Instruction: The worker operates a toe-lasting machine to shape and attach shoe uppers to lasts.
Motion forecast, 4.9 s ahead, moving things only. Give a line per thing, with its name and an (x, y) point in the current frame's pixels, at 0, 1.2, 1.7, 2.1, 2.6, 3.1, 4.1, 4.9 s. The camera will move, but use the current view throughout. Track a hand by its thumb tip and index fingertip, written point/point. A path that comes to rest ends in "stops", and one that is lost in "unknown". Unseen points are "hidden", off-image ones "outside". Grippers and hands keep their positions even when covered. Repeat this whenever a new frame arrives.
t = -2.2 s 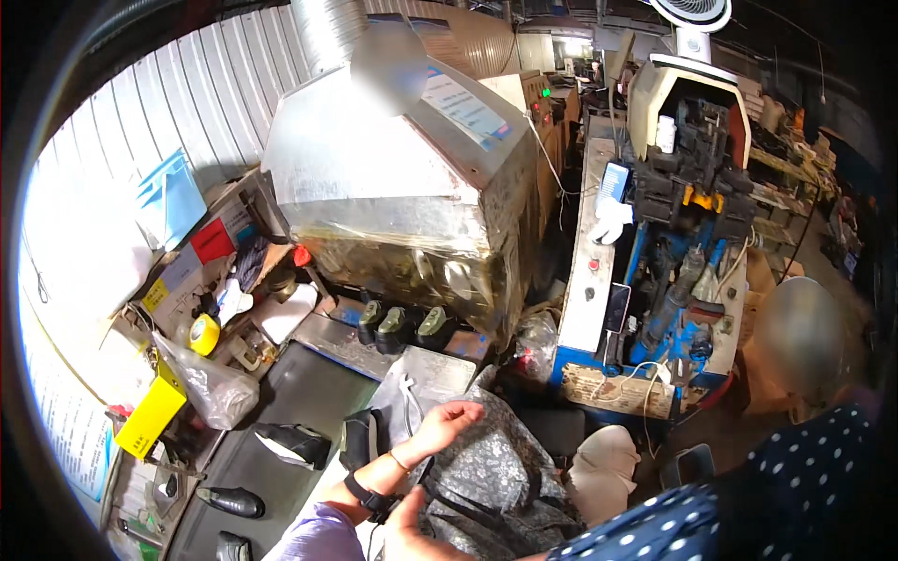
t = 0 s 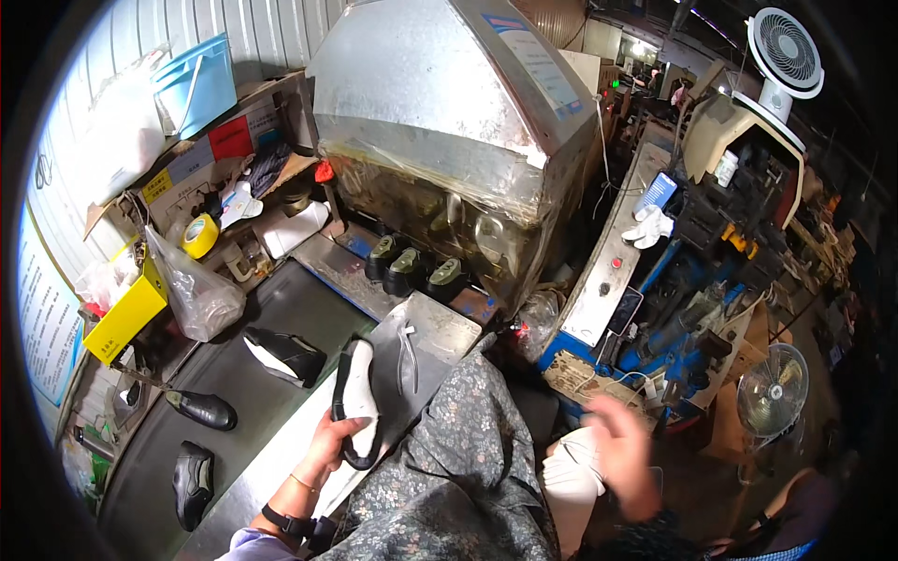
black shoe upper on last with white insole: (356, 400) (734, 295) (722, 270) (733, 257) (741, 268) stops
black shoe upper on last with white insole: (285, 356) (285, 356) (285, 356) (286, 341) (315, 322) (474, 392) (464, 430) (468, 443)
left hand: (365, 426)/(349, 401) (448, 447)/(455, 440) (432, 442)/(439, 441) (321, 367)/(300, 367) (315, 348)/(294, 338) (413, 460)/(403, 412) (467, 402)/(462, 374) (461, 417)/(452, 397)
right hand: (593, 442)/(592, 418) (703, 321)/(724, 289) (696, 306)/(713, 276) (726, 280)/(737, 257) (546, 466)/(548, 459) (501, 376)/(511, 344) (487, 443)/(488, 448) (488, 461)/(490, 455)

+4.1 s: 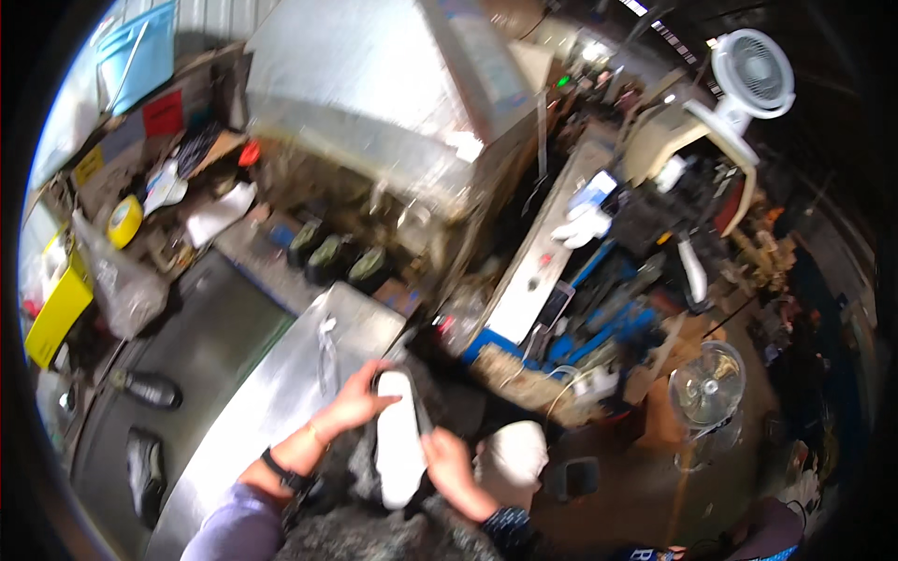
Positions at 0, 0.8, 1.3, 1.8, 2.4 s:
black shoe upper on last with white insole: (692, 273) (692, 273) (692, 273) (692, 273) (671, 302)
black shoe upper on last with white insole: (397, 435) (402, 447) (368, 434) (381, 434) (307, 394)
left hand: (399, 401)/(394, 372) (394, 417)/(384, 395) (370, 393)/(352, 397) (363, 460)/(345, 420) (303, 458)/(297, 427)
right hand: (422, 443)/(424, 448) (424, 462)/(425, 454) (382, 436)/(404, 413) (388, 442)/(399, 418) (649, 320)/(677, 296)

